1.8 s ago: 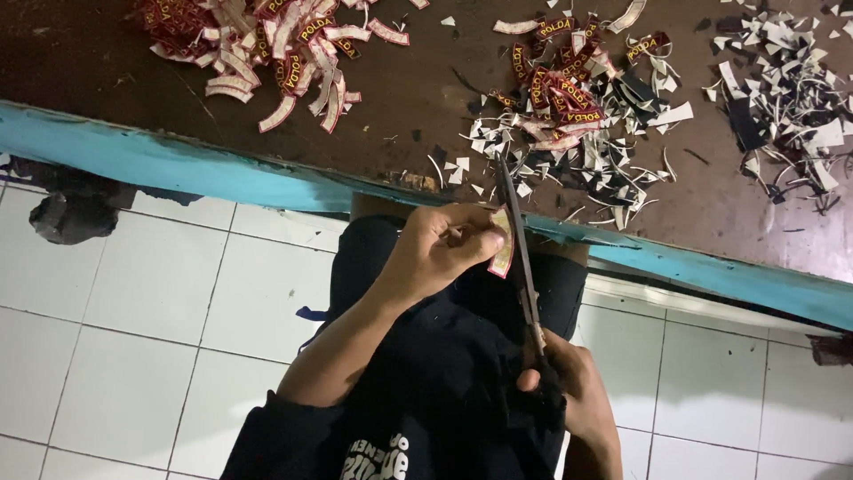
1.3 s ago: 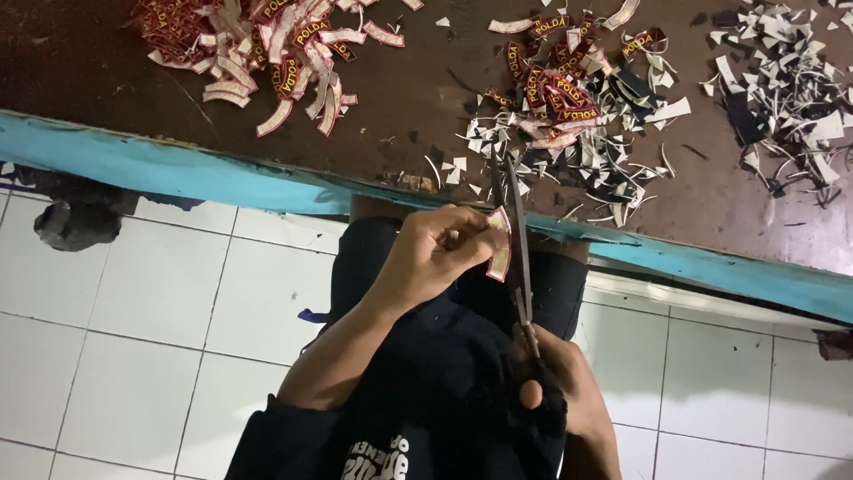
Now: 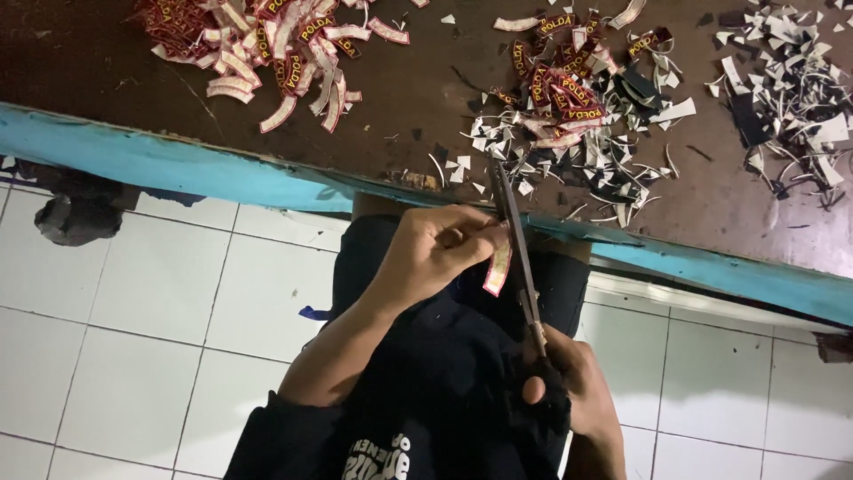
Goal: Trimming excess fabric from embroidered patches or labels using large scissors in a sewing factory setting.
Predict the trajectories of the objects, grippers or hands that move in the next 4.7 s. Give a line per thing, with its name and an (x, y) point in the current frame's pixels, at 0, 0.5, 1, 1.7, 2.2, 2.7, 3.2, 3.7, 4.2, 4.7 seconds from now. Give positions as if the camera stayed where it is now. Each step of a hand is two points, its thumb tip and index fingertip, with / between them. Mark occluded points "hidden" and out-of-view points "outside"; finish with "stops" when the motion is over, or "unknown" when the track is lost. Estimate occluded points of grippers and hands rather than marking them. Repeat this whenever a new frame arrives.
large scissors: (529, 301) (537, 295) (573, 294) (557, 271) (570, 255) (564, 242) stops
curved red POLDA patch: (500, 263) (504, 252) (526, 151) (531, 119) (514, 91) (378, 28) stops
curved red POLDA patch: hidden hidden hidden hidden hidden hidden (538, 76) (535, 93) (552, 114) (529, 115)
left hand: (501, 239)/(505, 244) (505, 231)/(513, 233) (521, 145)/(523, 133) (530, 103)/(531, 99) (510, 82)/(509, 78) (480, 73)/(480, 53) (519, 83)/(534, 80) (501, 110)/(513, 106) (525, 114)/(533, 109) (577, 97)/(578, 91)
right hand: (530, 390)/(537, 374) (530, 369)/(546, 372) (548, 335)/(545, 350) (538, 306)/(534, 321) (551, 281)/(547, 304) (543, 273)/(551, 296) (543, 275)/(546, 297) (542, 274)/(546, 297) (540, 275)/(551, 298) (540, 276)/(553, 299)

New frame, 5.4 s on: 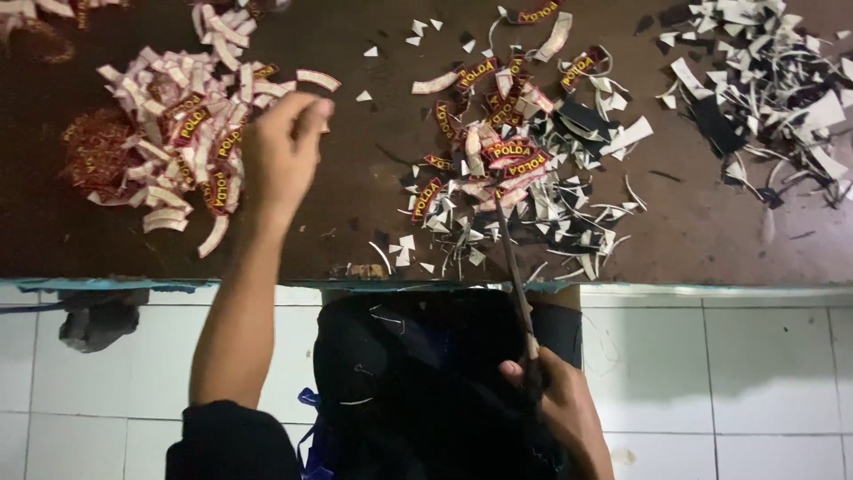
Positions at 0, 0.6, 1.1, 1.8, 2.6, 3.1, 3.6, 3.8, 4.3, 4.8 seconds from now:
curved red POLDA patch: (426, 199) (426, 199) (426, 199) (426, 199) (426, 199) (426, 199) (426, 199) (426, 199) (424, 203) (433, 219)
curved red POLDA patch: (372, 162) (276, 167) stops
curved red POLDA patch: (433, 84) (438, 85) (433, 78) (321, 72) stops
curved red POLDA patch: (443, 120) (443, 120) (443, 120) (449, 128) (316, 116) stops
curved red POLDA patch: (437, 163) (437, 163) (437, 163) (437, 163) (437, 163) (437, 163) (439, 157) (421, 155) (336, 107) (336, 107)
left hand: (326, 103)/(328, 117) (417, 102)/(425, 75) (421, 86)/(428, 88) (446, 108)/(434, 81) (311, 101)/(307, 48) (429, 144)/(424, 146) (424, 156)/(429, 161) (410, 157)/(413, 159) (440, 193)/(422, 175) (442, 179)/(448, 177)

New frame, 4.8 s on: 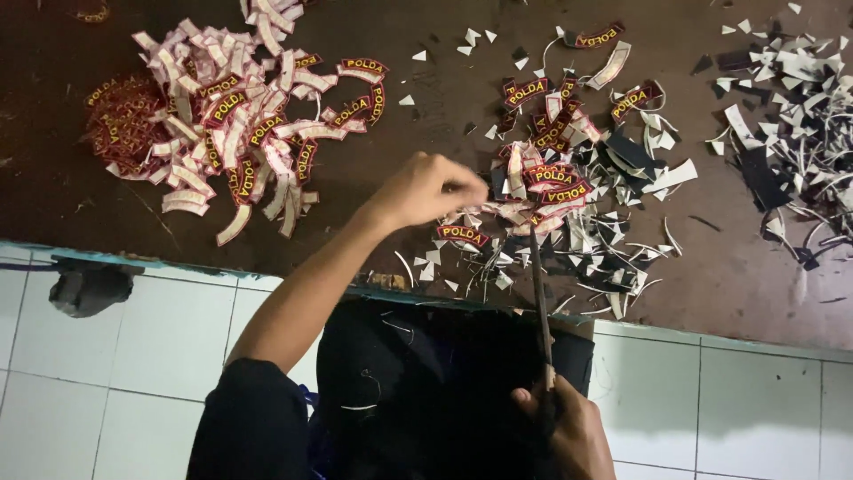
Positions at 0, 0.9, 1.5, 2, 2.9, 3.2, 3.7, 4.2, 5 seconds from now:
large scissors: (546, 349) (548, 351) (544, 353) (560, 357) (665, 360) (598, 371) (524, 442) (488, 445) (483, 445)
curved red POLDA patch: (525, 92) (537, 104) (494, 171) (515, 293) (524, 375) (501, 369) (452, 368) (437, 380) (428, 387)
left hand: (481, 198)/(486, 196) (511, 111)/(516, 101) (479, 195)/(491, 175) (502, 299)/(506, 307) (473, 371)/(471, 336) (487, 364)/(501, 372) (448, 376)/(456, 378) (446, 379)/(456, 362) (442, 386)/(453, 380)
right hand: (516, 393)/(528, 403) (517, 394)/(540, 408) (514, 404)/(527, 408) (537, 413)/(531, 416) (562, 381)/(587, 391) (506, 404)/(531, 408) outside outside outside

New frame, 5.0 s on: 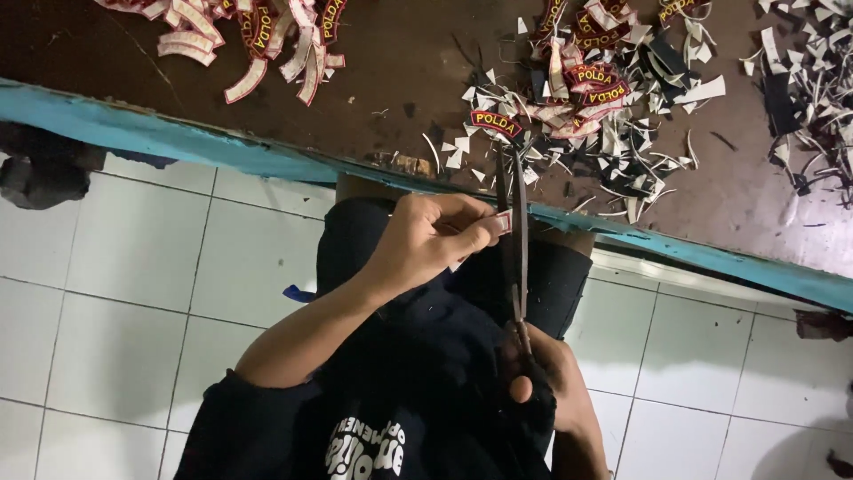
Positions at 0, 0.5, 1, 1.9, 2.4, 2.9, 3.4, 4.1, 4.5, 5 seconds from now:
large scissors: (518, 301) (520, 301) (531, 292) (520, 293) (521, 290) (519, 289) (520, 286) (538, 284) (536, 292) (523, 295)
curved red POLDA patch: (480, 235) (480, 235) (483, 237) (476, 182) (486, 185) (483, 188) (484, 187) (485, 199) (486, 193) (471, 172)
left hand: (500, 229)/(506, 230) (500, 234)/(507, 225) (504, 225)/(513, 224) (491, 211)/(472, 184) (507, 214)/(457, 188) (501, 214)/(452, 200) (503, 212)/(454, 194) (489, 201)/(492, 193) (476, 203)/(479, 192) (477, 198)/(475, 173)
right hand: (524, 386)/(518, 370) (519, 376)/(525, 369) (513, 353)/(528, 361) (522, 376)/(512, 363) (515, 369)/(512, 356) (513, 365)/(512, 357) (504, 351)/(515, 354) (519, 349)/(522, 356) (527, 367)/(517, 355) (513, 368)/(516, 362)

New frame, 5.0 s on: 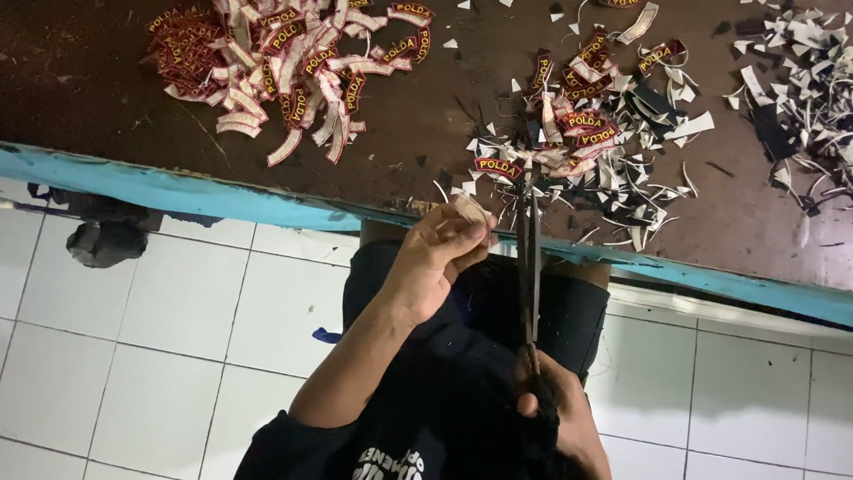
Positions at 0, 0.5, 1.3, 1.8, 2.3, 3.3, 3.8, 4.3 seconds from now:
large scissors: (530, 324) (518, 341) (516, 327) stops
curved red POLDA patch: (472, 213) (488, 217) (488, 224) (486, 224) (489, 226) (488, 239) (494, 245) (493, 248)
left hand: (478, 235)/(476, 214) (491, 246)/(473, 219) (491, 254)/(444, 234) (491, 254)/(445, 235) (493, 255)/(445, 235) (486, 253)/(494, 247) stops
right hand: (523, 392)/(530, 392) (520, 412)/(515, 405) (513, 404)/(516, 396) (509, 397)/(524, 394) (524, 399)/(523, 392) (528, 406)/(529, 397) (519, 401)/(521, 396) (516, 392)/(526, 395)

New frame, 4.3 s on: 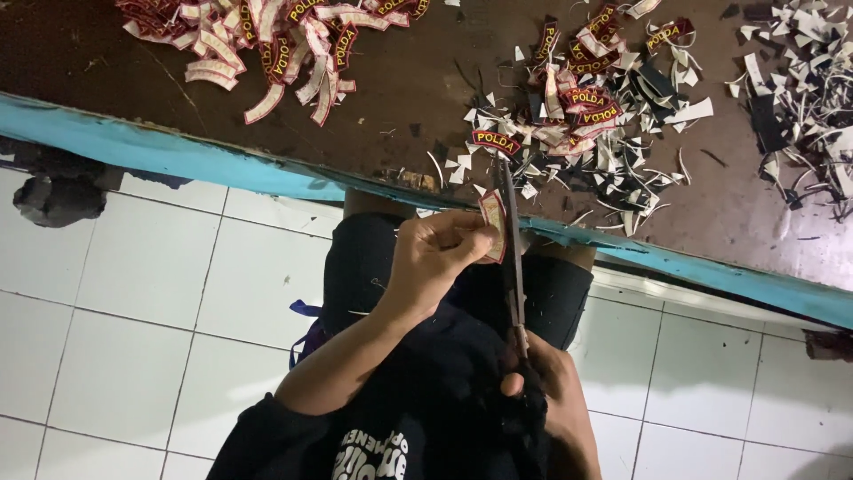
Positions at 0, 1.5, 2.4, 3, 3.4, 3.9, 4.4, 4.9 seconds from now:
curved red POLDA patch: (494, 227) (496, 245) (496, 245) (494, 247) (496, 246) (503, 251) stops
left hand: (490, 234)/(497, 230) (491, 236)/(500, 234) (489, 236)/(500, 232) (490, 236)/(502, 236) (492, 235)/(503, 239) (497, 243)/(509, 244) stops
right hand: (510, 375)/(515, 375) (516, 387)/(520, 375) (513, 382)/(523, 376) (512, 379)/(526, 377) (516, 384)/(520, 379) stops

